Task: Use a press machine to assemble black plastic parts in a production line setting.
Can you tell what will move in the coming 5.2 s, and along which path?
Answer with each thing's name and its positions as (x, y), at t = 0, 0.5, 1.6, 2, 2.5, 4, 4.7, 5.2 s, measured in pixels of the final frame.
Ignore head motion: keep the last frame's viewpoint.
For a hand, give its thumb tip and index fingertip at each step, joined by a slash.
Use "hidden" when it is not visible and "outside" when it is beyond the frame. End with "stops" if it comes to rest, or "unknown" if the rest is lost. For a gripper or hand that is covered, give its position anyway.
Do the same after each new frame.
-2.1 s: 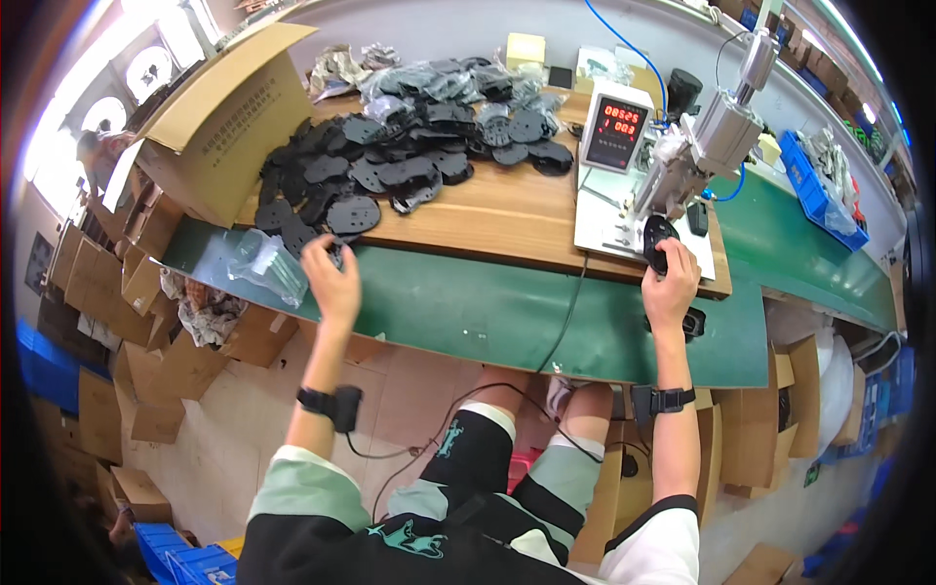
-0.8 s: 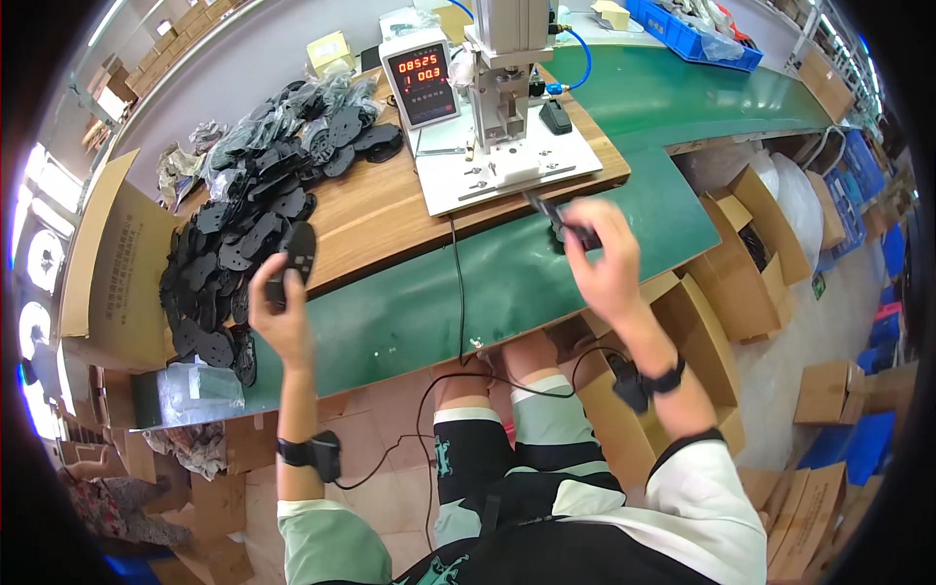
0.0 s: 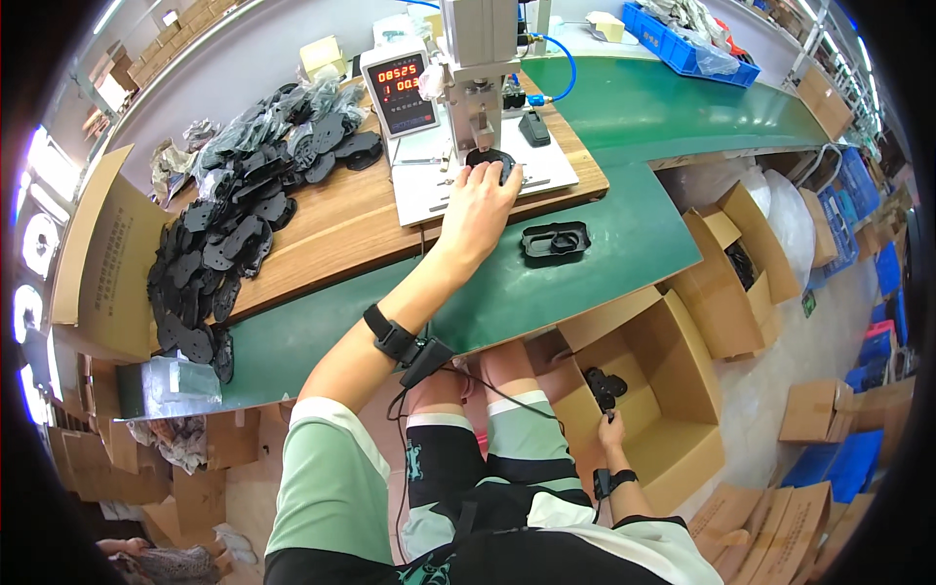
black oval plastic plate: (490, 167) (487, 166) (497, 166) (502, 171) (501, 170) (618, 399) (605, 385) hidden
black oval plastic plate: (222, 352) (222, 352) (222, 352) (222, 352) (267, 355) (487, 169) stops
left hand: (499, 194)/(514, 166) (503, 194)/(505, 178) (492, 198)/(501, 159) (301, 321)/(274, 298) (295, 370)/(262, 345) (491, 201)/(507, 176) (490, 208)/(511, 180) (482, 208)/(505, 175)
right hand: (605, 414)/(608, 411) (598, 396)/(598, 397) (511, 203)/(502, 178) (519, 203)/(507, 180) (514, 202)/(503, 177) (626, 410)/(631, 400) (611, 391)/(609, 392) (548, 286)/(552, 254)

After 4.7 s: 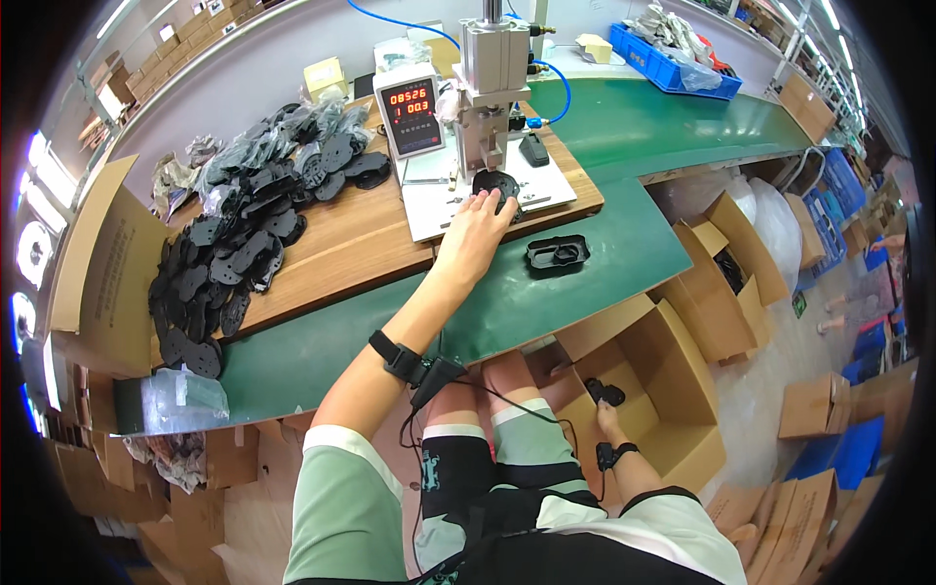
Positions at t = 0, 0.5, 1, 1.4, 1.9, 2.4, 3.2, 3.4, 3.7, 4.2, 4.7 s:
black oval plastic plate: (496, 192) (490, 193) (489, 199) (491, 197) (486, 195) (489, 196) (630, 409) (623, 412) (604, 395) (586, 388) hidden
black oval plastic plate: (234, 312) (234, 312) (234, 312) (225, 318) (218, 331) (326, 323) (493, 190) (494, 192) (494, 189) (484, 193) (492, 194)
left hand: (490, 225)/(509, 199) (482, 225)/(504, 194) (472, 237)/(476, 191) (266, 324)/(235, 302) (241, 342)/(225, 315) (325, 337)/(315, 313) (489, 222)/(505, 196) stops
right hand: (603, 397)/(601, 399) (548, 296)/(551, 265) (513, 217)/(506, 198) (510, 215)/(504, 202) (506, 217)/(500, 200) (504, 219)/(499, 202) (631, 417)/(636, 409) (624, 422)/(629, 415) (611, 405)/(618, 399) (585, 392)/(592, 386) (569, 360)/(576, 343)

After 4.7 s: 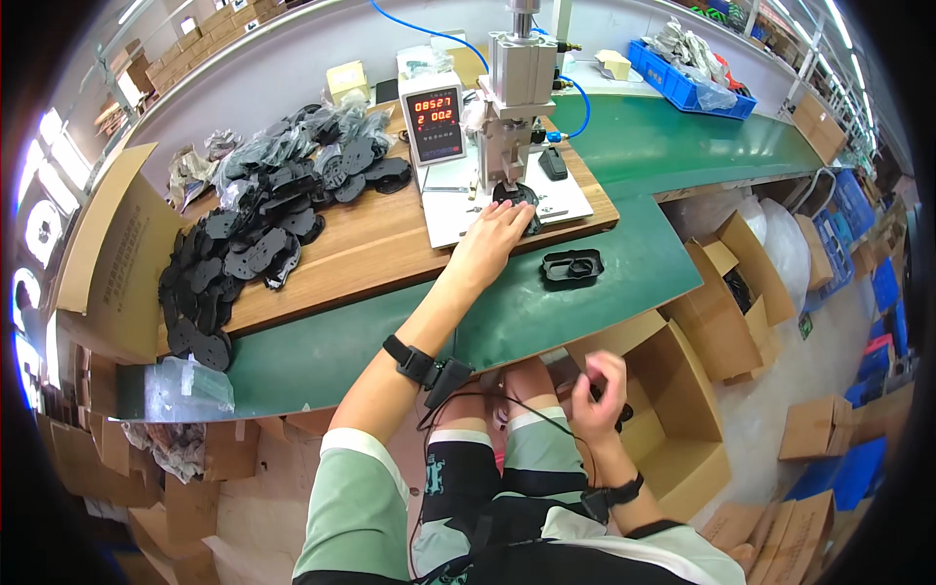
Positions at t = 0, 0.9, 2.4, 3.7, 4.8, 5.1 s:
black oval plastic plate: (515, 203) (508, 205) (629, 408) hidden hidden hidden
black oval plastic plate: (265, 249) (265, 249) (514, 201) stops
left hand: (504, 233)/(530, 203) (313, 280)/(293, 262) (508, 233)/(532, 207) (503, 239)/(534, 200) (322, 298)/(326, 256) (330, 288)/(324, 269)
right hand: (581, 371)/(590, 354) (537, 233)/(524, 210) (629, 416)/(634, 407) (583, 381)/(582, 377) (532, 230)/(520, 210) (533, 229)/(521, 210)

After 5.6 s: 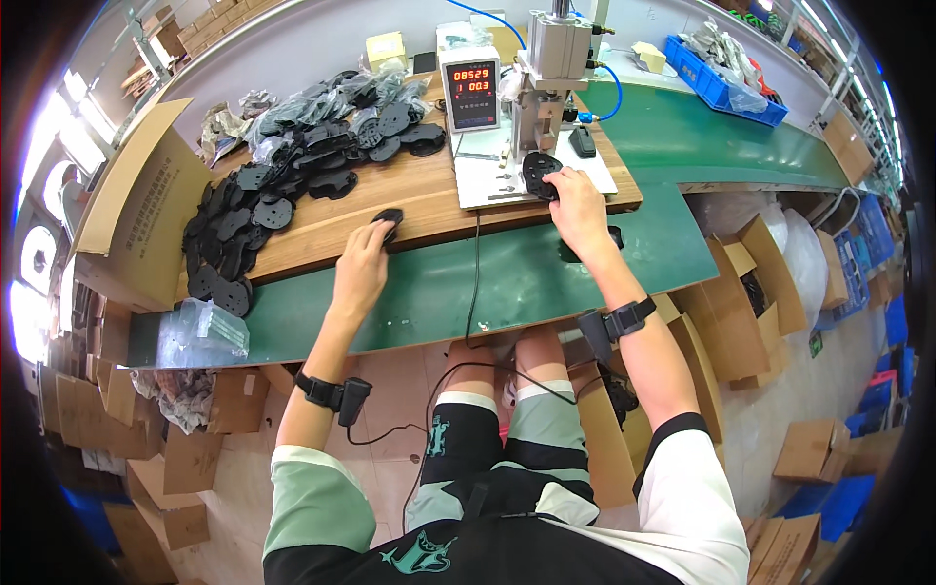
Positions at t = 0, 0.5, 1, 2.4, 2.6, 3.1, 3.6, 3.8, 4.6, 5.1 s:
black oval plastic plate: (541, 174) (650, 323) (636, 407) hidden hidden hidden hidden hidden hidden hidden
black oval plastic plate: (386, 225) (549, 178) (543, 172) (539, 169) (541, 178) (541, 173) (540, 173) (541, 174) (588, 222) (617, 386)
black oval plastic plate: (331, 184) (331, 184) (331, 184) (331, 184) (331, 184) (339, 180) (343, 197) (375, 213) (484, 187) (543, 172)
left hand: (382, 252)/(392, 218) (540, 211)/(562, 186) (543, 205)/(561, 181) (544, 204)/(561, 158) (525, 208)/(531, 165) (341, 183)/(333, 172) (349, 209)/(339, 198) (378, 227)/(376, 203) (474, 224)/(496, 196) (541, 199)/(557, 182)
right hand: (558, 198)/(550, 179) (648, 338)/(654, 324) (642, 411)/(647, 405) (558, 211)/(555, 180) (555, 207)/(553, 182) (554, 207)/(552, 183) (553, 206)/(551, 185) (553, 204)/(551, 184) (593, 239)/(597, 224) (626, 406)/(631, 393)

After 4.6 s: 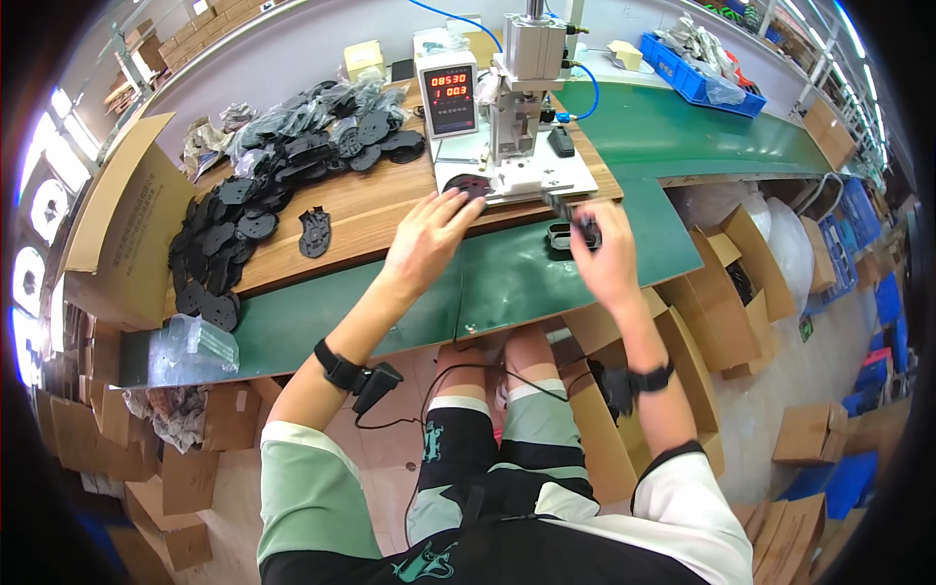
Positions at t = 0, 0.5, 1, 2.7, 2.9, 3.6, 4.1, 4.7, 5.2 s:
black oval plastic plate: (572, 219) (609, 382) (611, 393) hidden hidden hidden hidden hidden hidden
black oval plastic plate: (467, 189) (525, 172) (526, 171) (519, 175) (520, 175) (524, 173) (599, 342) (623, 359) (598, 374)
black oval plastic plate: (314, 233) (314, 233) (314, 233) (330, 235) (327, 249) (380, 230) (527, 187) (527, 173) (527, 173)
left hand: (458, 227)/(478, 198) (524, 200)/(539, 182) (525, 200)/(538, 186) (345, 266)/(333, 231) (349, 283)/(341, 244) (374, 254)/(390, 222) (508, 221)/(543, 194) (519, 202)/(539, 181) (514, 202)/(534, 179)
right hand: (577, 236)/(581, 221) (619, 401)/(624, 388) (611, 407)/(616, 408) (537, 206)/(527, 183) (539, 205)/(530, 182) (535, 201)/(527, 181) (597, 372)/(600, 352) (615, 391)/(617, 370) (598, 392)/(603, 388)

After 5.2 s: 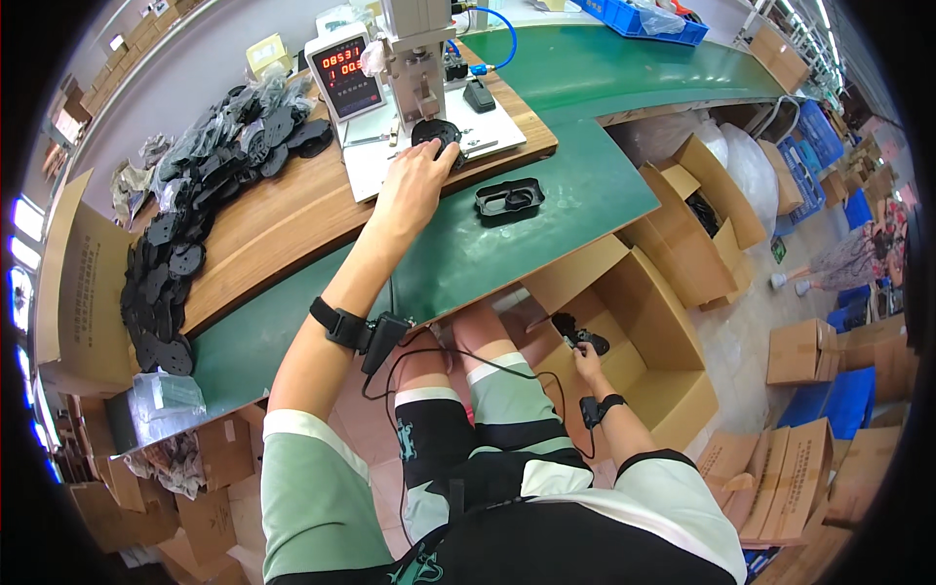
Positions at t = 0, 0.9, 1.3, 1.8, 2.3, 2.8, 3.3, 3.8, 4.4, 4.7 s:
black oval plastic plate: (436, 142) (429, 144) (435, 136) (443, 145) (442, 144) (443, 144) (455, 144) (582, 346) (582, 345) (590, 341)
black oval plastic plate: (186, 259) (186, 259) (186, 259) (189, 254) (212, 255) (301, 260) (354, 210) (438, 149) (436, 140) (444, 137)
left hand: (433, 174)/(450, 146) (445, 168)/(449, 146) (445, 172)/(442, 129) (200, 239)/(168, 236) (222, 251)/(188, 237) (292, 277)/(297, 244) (341, 236)/(347, 189) (440, 184)/(462, 155) (438, 176)/(459, 147) (444, 175)/(464, 139)
right hand: (571, 348)/(576, 343) (473, 217)/(467, 178) (462, 162)/(450, 137) (463, 167)/(450, 148) (464, 166)/(453, 149) (463, 167)/(453, 150) (469, 163)/(464, 145) (583, 349)/(585, 337) (582, 357)/(584, 353) (582, 350)/(582, 344)

